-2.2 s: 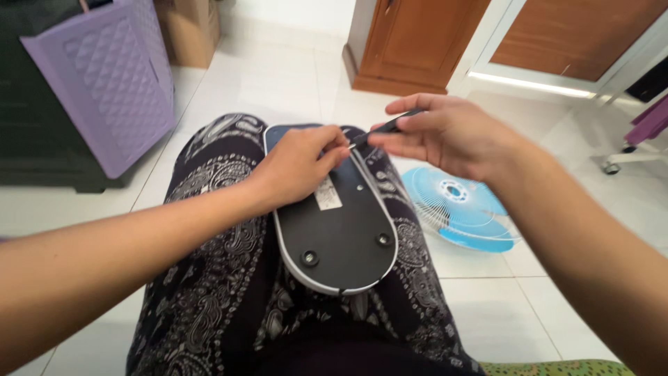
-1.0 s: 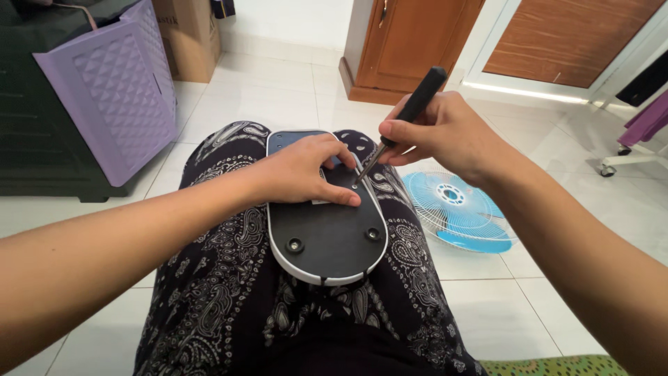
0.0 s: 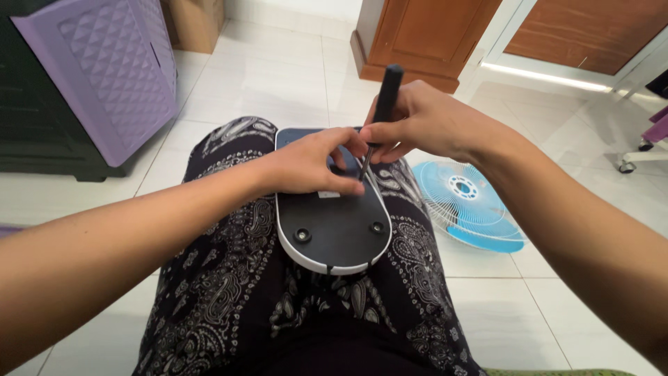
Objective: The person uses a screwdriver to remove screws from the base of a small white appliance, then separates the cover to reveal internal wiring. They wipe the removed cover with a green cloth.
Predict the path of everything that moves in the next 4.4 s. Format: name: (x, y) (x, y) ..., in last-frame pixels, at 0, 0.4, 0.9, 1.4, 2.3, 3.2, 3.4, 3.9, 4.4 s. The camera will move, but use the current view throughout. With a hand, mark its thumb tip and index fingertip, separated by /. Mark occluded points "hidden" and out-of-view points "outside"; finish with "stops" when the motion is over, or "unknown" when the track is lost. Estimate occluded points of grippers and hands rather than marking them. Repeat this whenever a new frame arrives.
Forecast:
black-handled screwdriver: (380, 120) (370, 131) (380, 131) (371, 127) (380, 119) (381, 122) (383, 123) (380, 123) (377, 121)
left hand: (355, 192)/(359, 154) (375, 108)/(383, 98) (395, 106)/(399, 94) (382, 105)/(392, 100) (386, 120)/(384, 107) (394, 120)/(402, 108) (385, 126)/(393, 111) (389, 119)/(405, 103) (391, 140)/(389, 113)
right hand: (365, 134)/(367, 137) (362, 146)/(361, 146) (387, 69)/(396, 90) (361, 73)/(386, 94) (386, 77)/(412, 89) (402, 83)/(400, 87) (400, 89)/(386, 90) (397, 85)/(385, 82) (393, 83)/(384, 86)

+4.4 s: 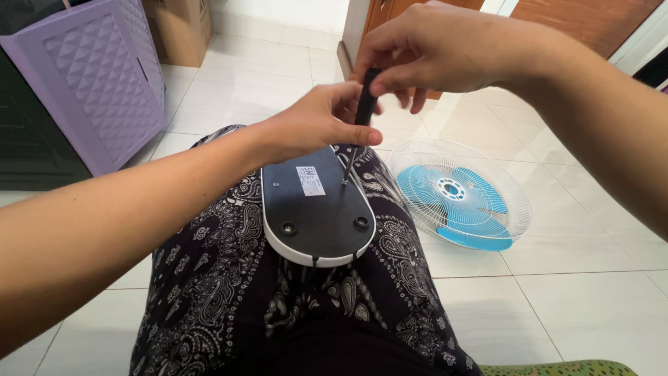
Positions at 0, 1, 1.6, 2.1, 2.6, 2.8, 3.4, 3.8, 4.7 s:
left hand: (377, 140)/(375, 114) (371, 125)/(372, 109) (368, 135)/(366, 113) (370, 139)/(370, 117) (365, 133)/(371, 118) (364, 141)/(372, 126) (361, 147)/(364, 129) (368, 157)/(370, 142) (361, 152)/(356, 133)
right hand: (376, 84)/(367, 87) (367, 71)/(379, 78) (368, 80)/(379, 83) (369, 77)/(380, 85) (372, 94)/(372, 90) (369, 97)/(364, 88) (365, 98)/(372, 105) (362, 109)/(383, 108) (363, 99)/(390, 99)

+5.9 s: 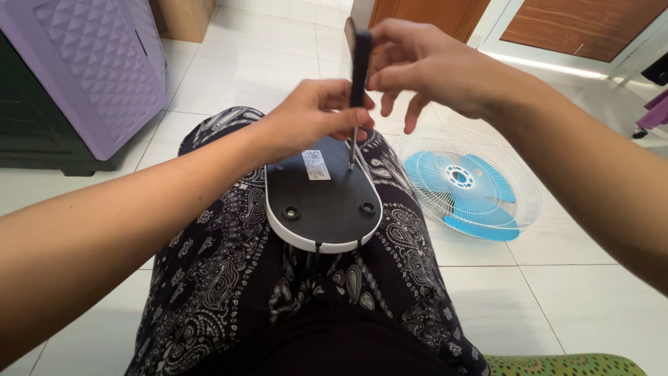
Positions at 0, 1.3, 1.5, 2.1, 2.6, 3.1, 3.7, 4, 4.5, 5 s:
black-handled screwdriver: (356, 100) (301, 74) (308, 80) (319, 96) (324, 96) (324, 95) (322, 99) (325, 95) (329, 95) (330, 85)
small silver screw: (351, 167) (335, 160) hidden hidden hidden hidden hidden hidden hidden hidden
left hand: (367, 114)/(372, 106) (302, 64)/(311, 73) (307, 67)/(317, 77) (318, 80)/(325, 89) (320, 81)/(329, 90) (321, 77)/(327, 89) (324, 85)/(330, 93) (328, 83)/(335, 91) (331, 83)/(339, 90) (336, 78)/(344, 83)
right hand: (375, 86)/(363, 61) (339, 161)/(333, 157) (357, 146)/(353, 140) (370, 196)/(370, 194) (362, 216)/(361, 215) (382, 217)/(380, 218) (406, 208)/(405, 209) (414, 178)/(412, 181) (439, 122)/(433, 121) (397, 81)/(386, 83)

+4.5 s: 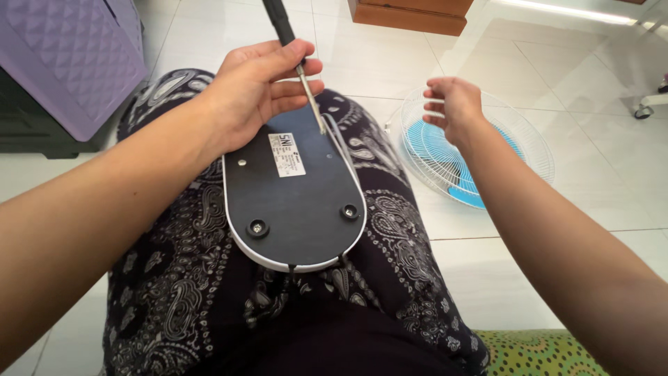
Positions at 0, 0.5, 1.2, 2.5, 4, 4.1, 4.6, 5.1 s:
black-handled screwdriver: (295, 61) (294, 48) (230, 61) (228, 66) (244, 80) (246, 82) (242, 78) (232, 77)
left hand: (296, 45)/(309, 53) (300, 38)/(314, 44) (236, 57)/(258, 56) (244, 85)/(260, 77) (248, 108)/(260, 95) (250, 111)/(262, 98) (250, 113)/(260, 102) (256, 115)/(257, 96)
right hand: (437, 88)/(431, 85) (383, 39)/(370, 42) outside/(235, 13) (207, 12)/outside (204, 10)/(230, 21) (196, 9)/(222, 26) outside/(250, 18) outside/(226, 11)

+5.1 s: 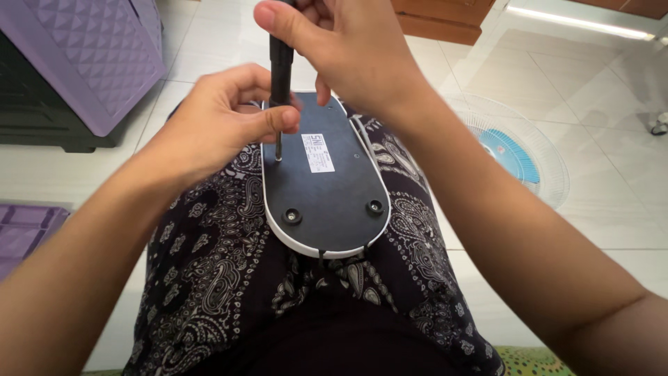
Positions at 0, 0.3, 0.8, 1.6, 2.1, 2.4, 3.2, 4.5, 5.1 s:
left hand: (298, 117)/(297, 99) (281, 68)/(298, 54) (292, 62)/(306, 55) (284, 62)/(309, 49) (298, 79)/(296, 56) (288, 81)/(289, 52) (299, 113)/(287, 83) (293, 97)/(297, 74) (286, 88)/(295, 47)
right hand: (267, 10)/(281, 23) outside/(280, 17) (291, 5)/(294, 10) (281, 18)/(285, 17) (278, 20)/(290, 11) (277, 23)/(277, 6) (266, 30)/(302, 30) (268, 24)/(280, 15) (264, 23)/(279, 23)

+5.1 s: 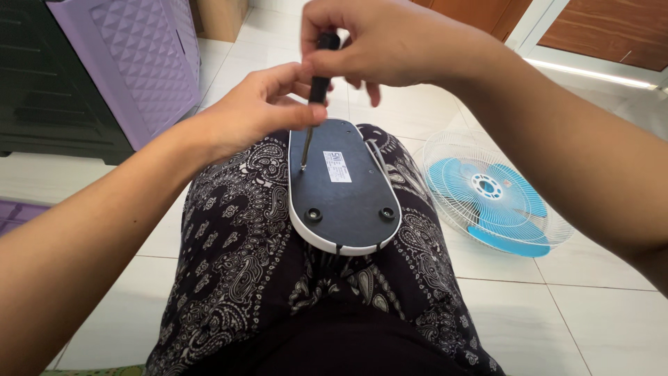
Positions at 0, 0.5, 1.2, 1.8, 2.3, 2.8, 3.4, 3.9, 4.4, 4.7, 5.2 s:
black-handled screwdriver: (316, 99) (281, 87) (274, 79) (327, 113) (329, 118) (333, 119) (360, 103) (345, 121) (343, 133) (345, 131) (348, 123)
left hand: (319, 115)/(327, 83) (296, 92)/(287, 78) (292, 76)/(277, 76) (343, 108)/(328, 109) (344, 112)/(329, 113) (348, 114)/(333, 115) (375, 102)/(369, 98) (358, 117)/(350, 114) (353, 122)/(347, 121) (355, 120)/(350, 118) (361, 121)/(355, 115)
right hand: (309, 65)/(319, 65) (317, 158)/(310, 153) (347, 127)/(345, 130) (420, 218)/(419, 222) (388, 211)/(374, 217) (425, 208)/(421, 213) (416, 97)/(410, 101) (392, 227)/(391, 221) (432, 247)/(428, 238) (444, 248)/(437, 233) (430, 184)/(426, 174)

